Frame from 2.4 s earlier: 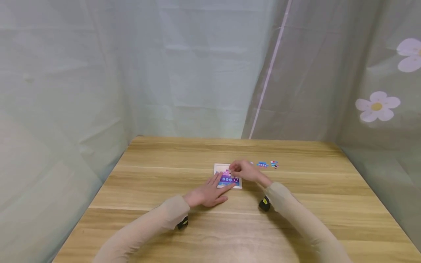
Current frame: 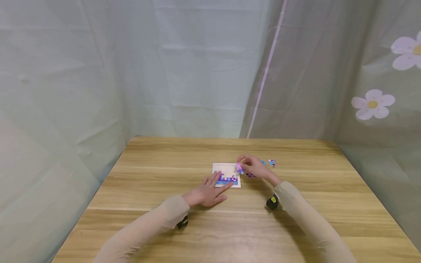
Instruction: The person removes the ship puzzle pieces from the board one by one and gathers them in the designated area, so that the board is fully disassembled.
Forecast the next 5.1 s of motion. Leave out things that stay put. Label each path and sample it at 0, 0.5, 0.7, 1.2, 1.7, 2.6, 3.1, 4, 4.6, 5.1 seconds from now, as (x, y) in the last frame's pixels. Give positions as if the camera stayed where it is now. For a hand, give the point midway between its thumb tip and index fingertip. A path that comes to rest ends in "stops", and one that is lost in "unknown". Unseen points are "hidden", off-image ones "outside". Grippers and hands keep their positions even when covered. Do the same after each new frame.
pink ship-center puzzle piece: (240, 169) (244, 169) (246, 169) (251, 169) (256, 170) (262, 173) stops
right hand: (232, 164) (236, 164) (238, 165) (245, 165) (250, 166) (258, 171) (258, 172) (248, 167) (237, 170) (226, 172)

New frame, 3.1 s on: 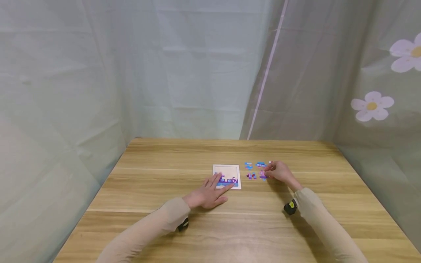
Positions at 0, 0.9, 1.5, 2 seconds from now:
right hand: (258, 173) (248, 168) (237, 172) (227, 173)

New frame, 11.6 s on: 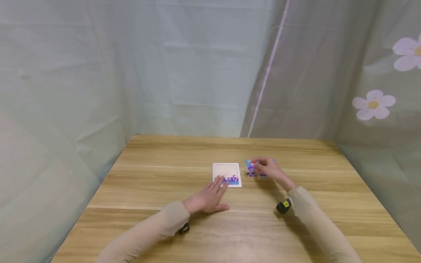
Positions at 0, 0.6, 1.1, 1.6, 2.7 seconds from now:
purple and blue puzzle piece: (252, 165) (260, 164) (266, 166) (272, 169) (276, 172)
right hand: (246, 164) (255, 162) (262, 164) (269, 168) (271, 171)

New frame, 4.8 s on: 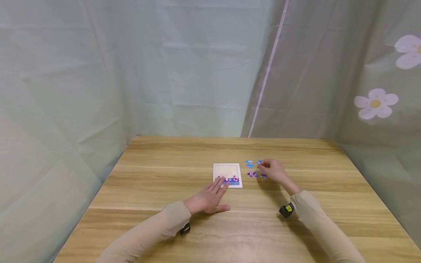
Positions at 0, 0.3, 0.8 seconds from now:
right hand: (251, 167) (244, 170) (232, 177)

